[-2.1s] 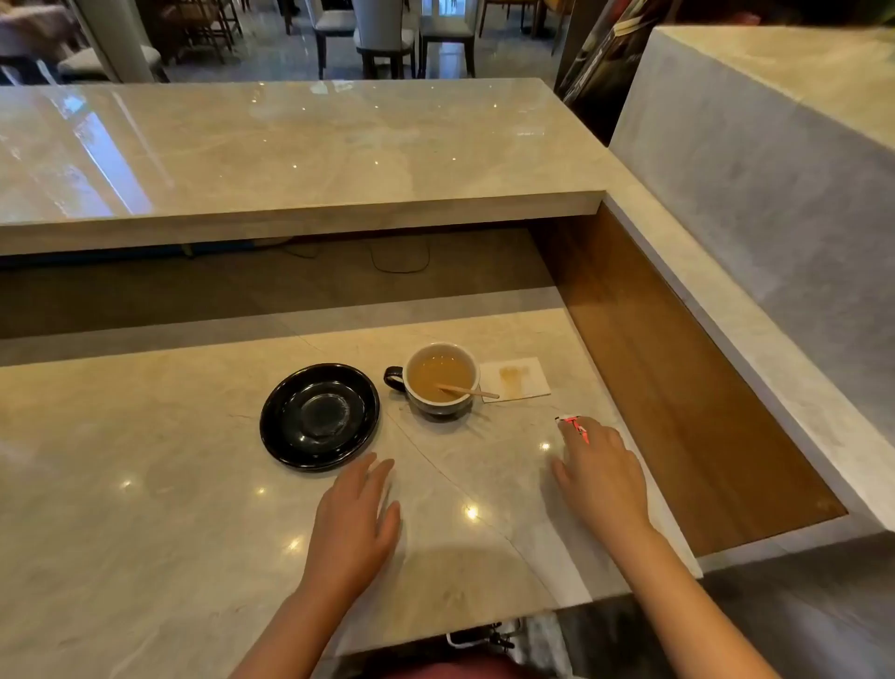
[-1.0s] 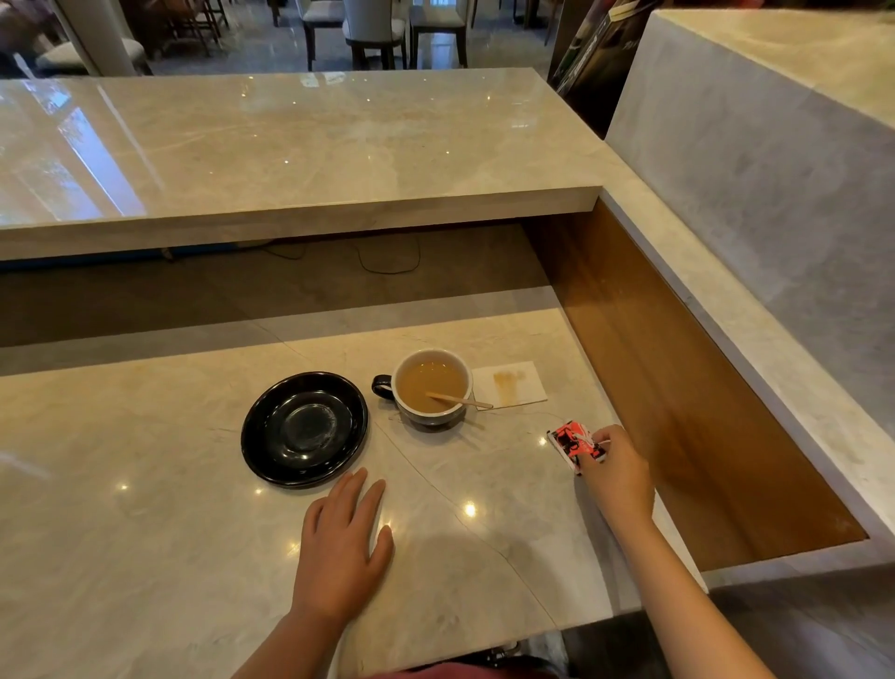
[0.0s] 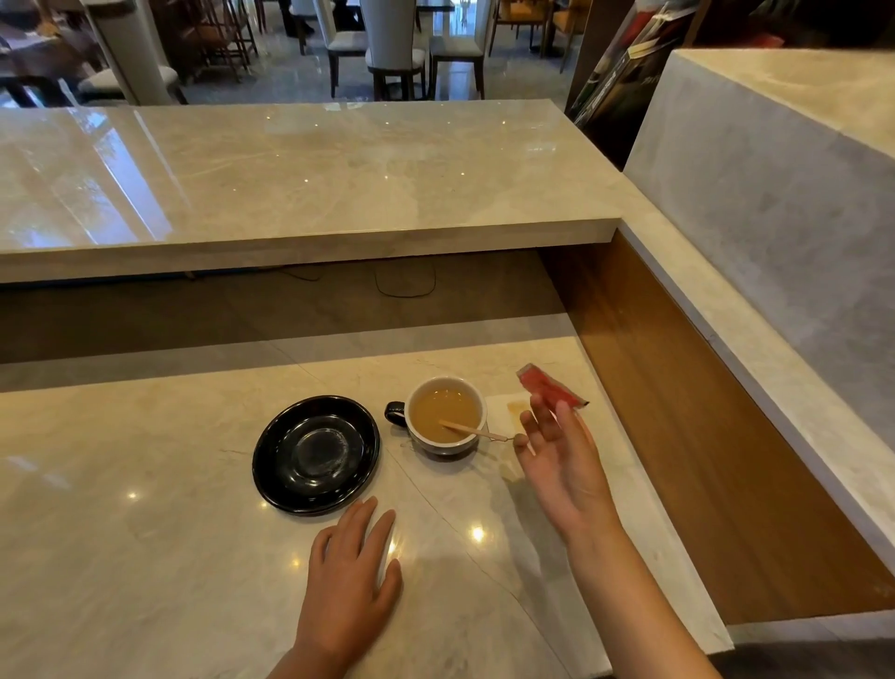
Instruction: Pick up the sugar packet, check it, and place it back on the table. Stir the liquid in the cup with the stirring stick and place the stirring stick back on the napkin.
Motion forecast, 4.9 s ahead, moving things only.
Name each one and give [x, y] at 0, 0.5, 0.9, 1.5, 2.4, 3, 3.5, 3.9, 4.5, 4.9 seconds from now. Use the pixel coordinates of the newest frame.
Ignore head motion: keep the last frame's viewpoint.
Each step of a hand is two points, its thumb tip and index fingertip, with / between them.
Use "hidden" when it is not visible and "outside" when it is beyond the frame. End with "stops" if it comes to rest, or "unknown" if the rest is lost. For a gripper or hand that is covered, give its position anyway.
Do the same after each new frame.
red sugar packet: [551, 388] [503, 363] [480, 362] [511, 337] [612, 392] [630, 463] [590, 478] stops
wooden stirring stick: [474, 431] [474, 431] [474, 431] [474, 431] [474, 431] [474, 431] [474, 431] [474, 431] [470, 430] [461, 406]
right hand: [551, 397]/[534, 385] [516, 371]/[503, 383] [500, 362]/[492, 393] [526, 353]/[507, 361] [599, 417]/[600, 407] [630, 481]/[623, 476] [589, 506]/[602, 480] [566, 510]/[607, 477] [494, 438]/[506, 420] [480, 402]/[476, 396]

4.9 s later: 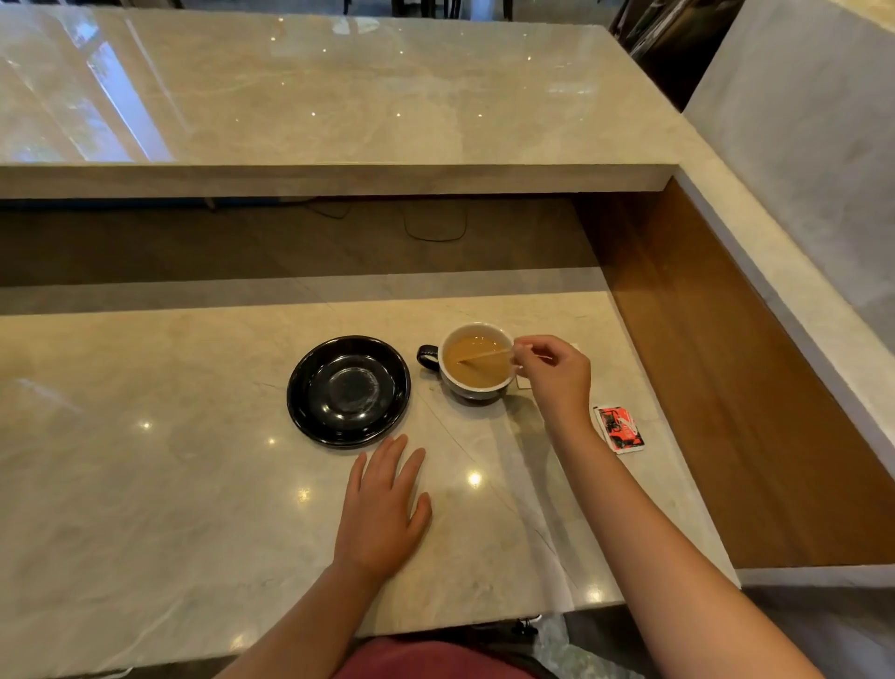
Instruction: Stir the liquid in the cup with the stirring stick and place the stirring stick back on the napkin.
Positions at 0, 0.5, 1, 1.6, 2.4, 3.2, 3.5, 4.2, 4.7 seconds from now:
wooden stirring stick: [495, 353] [508, 344] [495, 374] [522, 351] [497, 344] [488, 355] [507, 343] [497, 357] [526, 361]
right hand: [518, 350]/[514, 343] [525, 347]/[519, 340] [518, 376]/[506, 366] [541, 351]/[533, 346] [512, 343]/[504, 339] [509, 351]/[498, 348] [520, 343]/[513, 342] [525, 356]/[513, 356] [544, 362]/[536, 361]

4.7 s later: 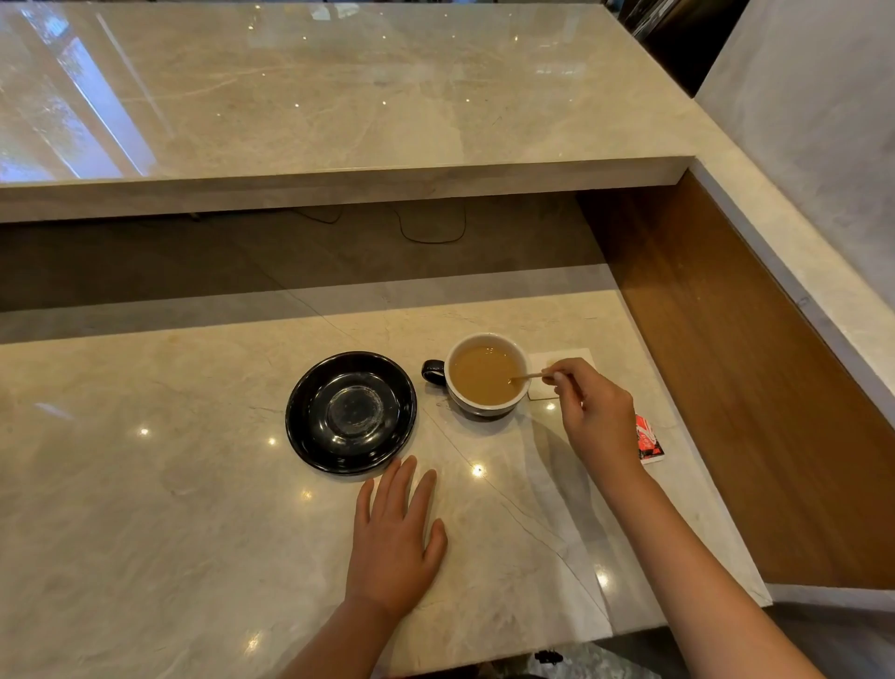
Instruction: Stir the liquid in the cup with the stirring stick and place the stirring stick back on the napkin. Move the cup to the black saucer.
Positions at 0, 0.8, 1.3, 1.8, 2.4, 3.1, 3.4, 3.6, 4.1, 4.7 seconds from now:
wooden stirring stick: [538, 375] [573, 390] [603, 376] [572, 394] [569, 401] hidden hidden hidden [554, 403] [554, 403]
black cup with white rim: [487, 375] [487, 375] [487, 375] [487, 375] [487, 375] [483, 376] [482, 376] [477, 378] [370, 377] [334, 393]
right hand: [559, 376]/[550, 375] [615, 383]/[602, 385] [628, 385]/[618, 372] [589, 435]/[580, 416] [581, 469]/[575, 446] [468, 419]/[466, 334] [468, 418]/[460, 335] [459, 420]/[454, 339] [363, 426]/[348, 337] [329, 439]/[312, 356]

